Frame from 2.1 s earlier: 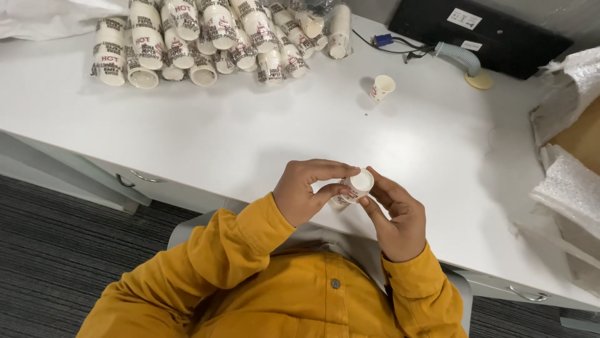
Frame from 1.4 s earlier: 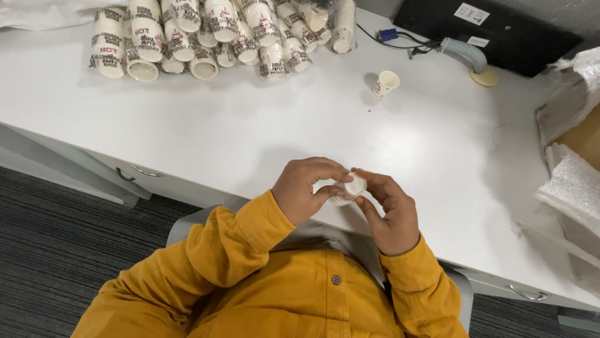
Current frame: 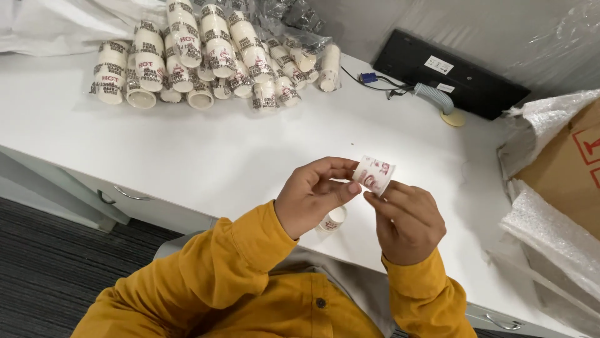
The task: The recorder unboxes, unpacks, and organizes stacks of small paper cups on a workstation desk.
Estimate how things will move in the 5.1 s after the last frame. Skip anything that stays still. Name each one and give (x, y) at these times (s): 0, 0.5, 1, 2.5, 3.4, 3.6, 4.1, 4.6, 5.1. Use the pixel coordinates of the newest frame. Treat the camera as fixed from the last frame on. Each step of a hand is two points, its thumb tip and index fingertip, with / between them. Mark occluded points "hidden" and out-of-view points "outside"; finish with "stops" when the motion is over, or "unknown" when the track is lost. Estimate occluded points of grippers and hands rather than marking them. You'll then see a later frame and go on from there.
short stack of paper cups: (331, 220) (331, 220) (331, 220) (301, 187) (320, 159) stops
white printed paper cup: (373, 175) (367, 208) (360, 205) (311, 182) hidden hidden hidden hidden hidden
left hand: (354, 188)/(359, 168) (348, 208)/(368, 193) (341, 201)/(354, 184) (300, 202)/(304, 165) (573, 201)/(592, 185) outside outside outside outside
right hand: (374, 193)/(372, 194) (383, 208)/(383, 183) (359, 217)/(375, 189) (330, 239)/(355, 189) outside outside outside outside outside

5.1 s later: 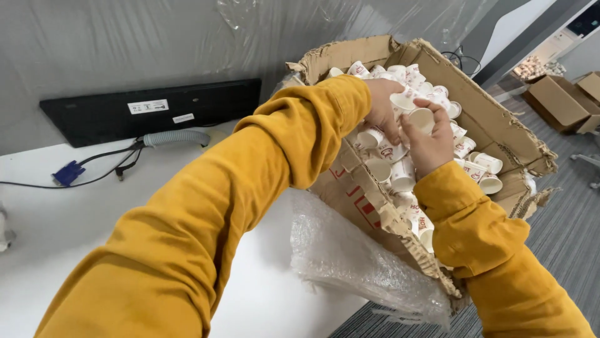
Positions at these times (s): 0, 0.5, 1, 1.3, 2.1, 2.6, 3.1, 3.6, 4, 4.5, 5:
bunch of loose paper cups: (405, 120) (393, 52) (162, 128) (122, 216) (77, 286) stops
left hand: (396, 142)/(401, 92) (375, 48)/(385, 25) (162, 136)/(157, 99) (114, 228)/(116, 193) outside outside outside outside outside (297, 277)/(299, 187) (403, 108)/(366, 119)
right hand: (401, 119)/(414, 106) (395, 52)/(409, 36) (152, 136)/(162, 115) (116, 227)/(125, 203) outside outside outside (145, 321)/(143, 288) (242, 270)/(246, 239) (541, 129)/(503, 130) (414, 136)/(389, 150)

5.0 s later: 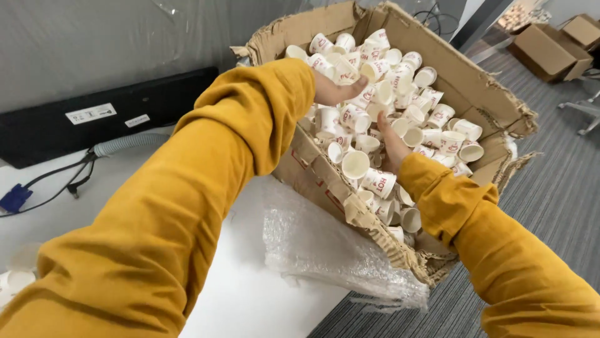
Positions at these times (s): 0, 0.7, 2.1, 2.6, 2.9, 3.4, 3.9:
bunch of loose paper cups: (361, 108) (370, 111) outside outside stops
left hand: (367, 85)/(333, 99) (354, 129)/(345, 76) outside outside outside outside (379, 115)/(346, 102)
right hand: (383, 114)/(361, 129) (364, 115)/(372, 100) (10, 309)/(4, 269) outside/(57, 279) outside/(74, 306) (394, 289)/(368, 262) (389, 135)/(400, 139)

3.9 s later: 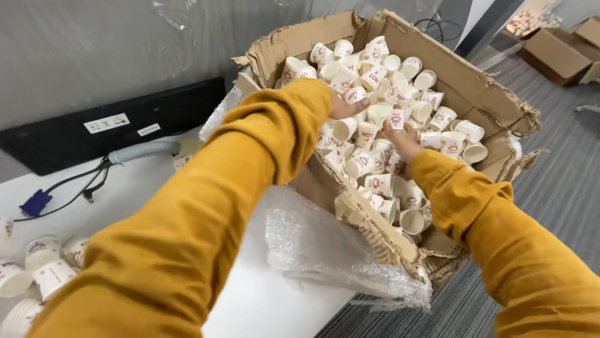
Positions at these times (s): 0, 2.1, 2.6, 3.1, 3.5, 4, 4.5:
bunch of loose paper cups: (369, 115) outside hidden hidden hidden hidden hidden
left hand: (367, 99)/(336, 90) outside unknown
right hand: (383, 121)/(397, 124) outside outside (302, 312)/(292, 297) (295, 316)/(283, 296) (309, 334)/(292, 311) (311, 328)/(296, 311)

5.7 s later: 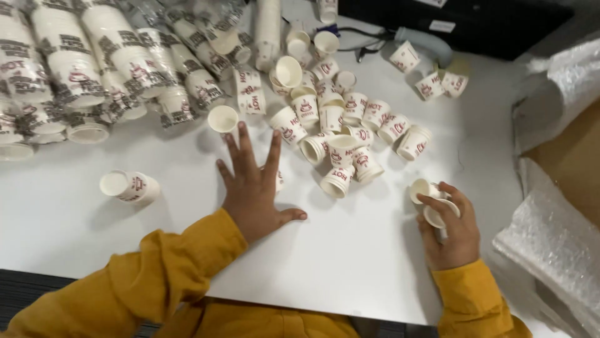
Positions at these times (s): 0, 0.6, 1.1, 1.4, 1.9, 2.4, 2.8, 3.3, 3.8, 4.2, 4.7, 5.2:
short stack of paper cups: (130, 187) (130, 187) (130, 187) (109, 227) (280, 251) (282, 261) (282, 261) (282, 261) (282, 261) (276, 255) (263, 296) (270, 295)
white printed paper cup: (424, 192) (361, 180) hidden hidden hidden hidden hidden hidden hidden hidden hidden hidden
pile of loose paper cups: (337, 120) (321, 141) (316, 128) stops
white printed paper cup: hidden (306, 185) (306, 185) (306, 185) (306, 185) (311, 180) (303, 178) (312, 171) (332, 164) (330, 171) (337, 269) (330, 260)
left hand: (308, 219)/(275, 133) (311, 188)/(289, 137) (224, 232)/(203, 199) (148, 240)/(110, 193) (281, 275)/(290, 223) (296, 185)/(296, 165) (292, 175)/(297, 167) (292, 175)/(289, 170) (282, 168)/(288, 162) (283, 243)/(295, 210) (274, 304)/(283, 259) (278, 307)/(277, 244)
right hand: (420, 216)/(425, 195) (337, 192)/(355, 156) (303, 222)/(313, 192) (285, 245)/(286, 218) (316, 222)/(318, 207) (309, 188)/(319, 170) (302, 189)/(312, 178) (317, 171)/(326, 150) (336, 174)/(345, 150) (338, 180)/(338, 152) (343, 281)/(348, 242) (337, 273)/(341, 239)

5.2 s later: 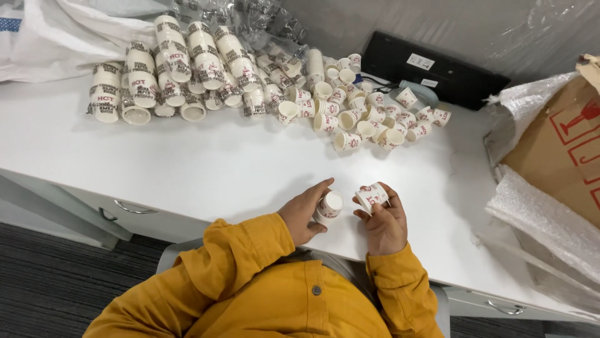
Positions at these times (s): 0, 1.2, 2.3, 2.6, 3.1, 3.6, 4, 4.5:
white printed paper cup: (371, 197) (360, 206) (390, 203) (378, 198) (366, 212) (351, 197) (340, 200) (335, 205)
left hand: (325, 233)/(331, 179) (325, 218)/(323, 172) (326, 228)/(332, 191) (314, 225)/(332, 189) (348, 227)/(354, 197) (343, 203)/(350, 176) (328, 197)/(343, 176) (321, 201)/(333, 189)
right hand: (377, 206)/(380, 184) (361, 214)/(369, 189) (386, 213)/(407, 186) (380, 209)/(391, 181) (373, 222)/(375, 188) (354, 214)/(367, 190) (350, 209)/(359, 188) (343, 213)/(348, 191)

